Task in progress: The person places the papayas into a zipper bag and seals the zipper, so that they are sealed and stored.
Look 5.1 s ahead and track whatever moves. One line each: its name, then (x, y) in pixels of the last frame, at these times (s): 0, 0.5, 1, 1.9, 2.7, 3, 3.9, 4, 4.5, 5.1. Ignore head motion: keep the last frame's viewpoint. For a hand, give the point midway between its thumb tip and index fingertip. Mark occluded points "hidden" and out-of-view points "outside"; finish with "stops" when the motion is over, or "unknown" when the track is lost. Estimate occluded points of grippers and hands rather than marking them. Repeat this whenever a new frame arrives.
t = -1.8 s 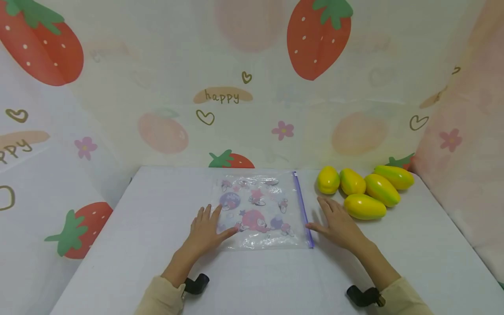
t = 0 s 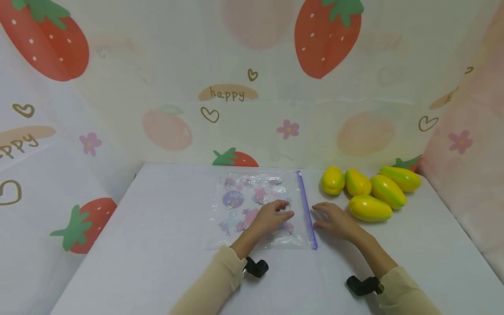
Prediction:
left hand: (286, 204) (297, 209) (300, 209) (296, 207) (295, 210) (294, 208) (290, 209) stops
right hand: (306, 212) (304, 213) (301, 213) (299, 214) (299, 215) (299, 215) (299, 215) (299, 215) (298, 213) (311, 189)

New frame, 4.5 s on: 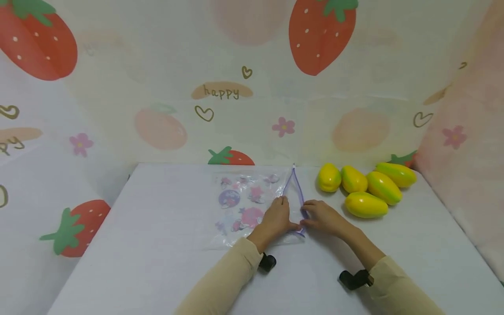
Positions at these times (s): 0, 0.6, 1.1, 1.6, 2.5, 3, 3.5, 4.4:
yellow papaya: (329, 178) (329, 178) (329, 178) (327, 178) (326, 178) (324, 179) (321, 181) (306, 193)
right hand: (295, 212) (308, 187) (321, 173) (321, 169) (317, 172) (317, 173) (313, 175) (300, 185)

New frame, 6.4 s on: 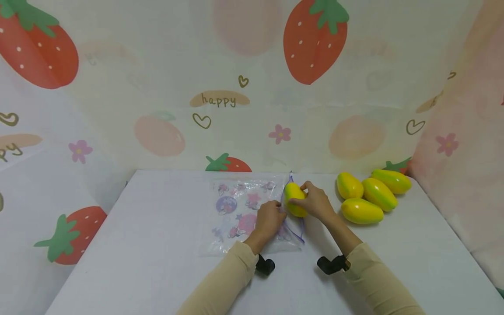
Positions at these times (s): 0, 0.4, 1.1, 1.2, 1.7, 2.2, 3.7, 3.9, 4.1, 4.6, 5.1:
yellow papaya: (296, 199) (297, 200) (298, 201) (297, 201) (292, 199) (288, 197) (272, 191) stops
left hand: (277, 205) (280, 207) (281, 201) (281, 201) (284, 196) stops
right hand: (290, 192) (290, 192) (294, 193) (293, 193) (293, 196) (288, 196) (306, 190) (308, 191) (315, 191) (326, 194) (337, 198)

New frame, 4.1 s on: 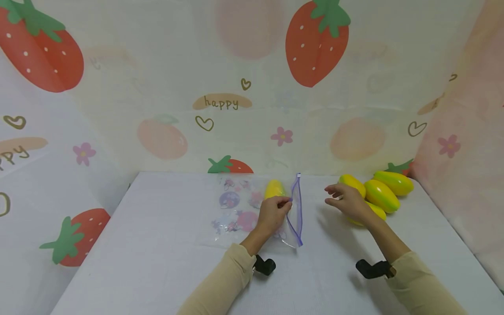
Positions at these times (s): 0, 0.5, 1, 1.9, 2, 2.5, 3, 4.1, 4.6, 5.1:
yellow papaya: (370, 213) (370, 213) (370, 213) (360, 213) (359, 213) (358, 213) (357, 212) (344, 213) (334, 209) (323, 206)
right hand: (317, 193) (328, 196) (339, 200) (349, 208) (349, 208) (349, 208) (346, 208) (333, 203) (324, 199) (315, 196)

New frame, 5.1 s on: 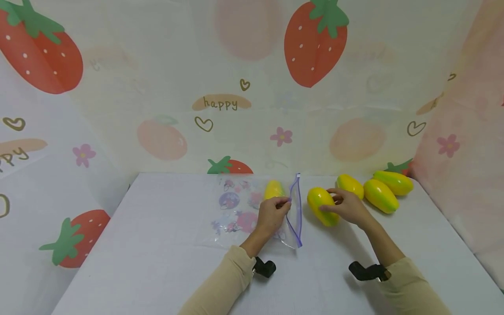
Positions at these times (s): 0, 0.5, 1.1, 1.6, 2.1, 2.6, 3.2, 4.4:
yellow papaya: (323, 207) (310, 204) (302, 202) (295, 201) (289, 198) (284, 194) (279, 193) (279, 193)
right hand: (315, 196) (304, 193) (295, 191) (293, 191) (291, 191) (288, 191) (291, 189) (329, 176)

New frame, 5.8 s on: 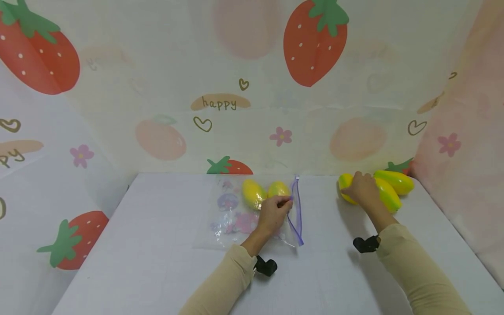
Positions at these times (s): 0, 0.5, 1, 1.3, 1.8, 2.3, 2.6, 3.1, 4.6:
yellow papaya: (349, 189) (348, 189) (347, 190) (345, 192) (338, 196) (324, 202) (316, 204) (306, 203) (279, 191)
right hand: (340, 184) (341, 185) (339, 186) (339, 187) (330, 191) (317, 195) (310, 197) (299, 196) (286, 192)

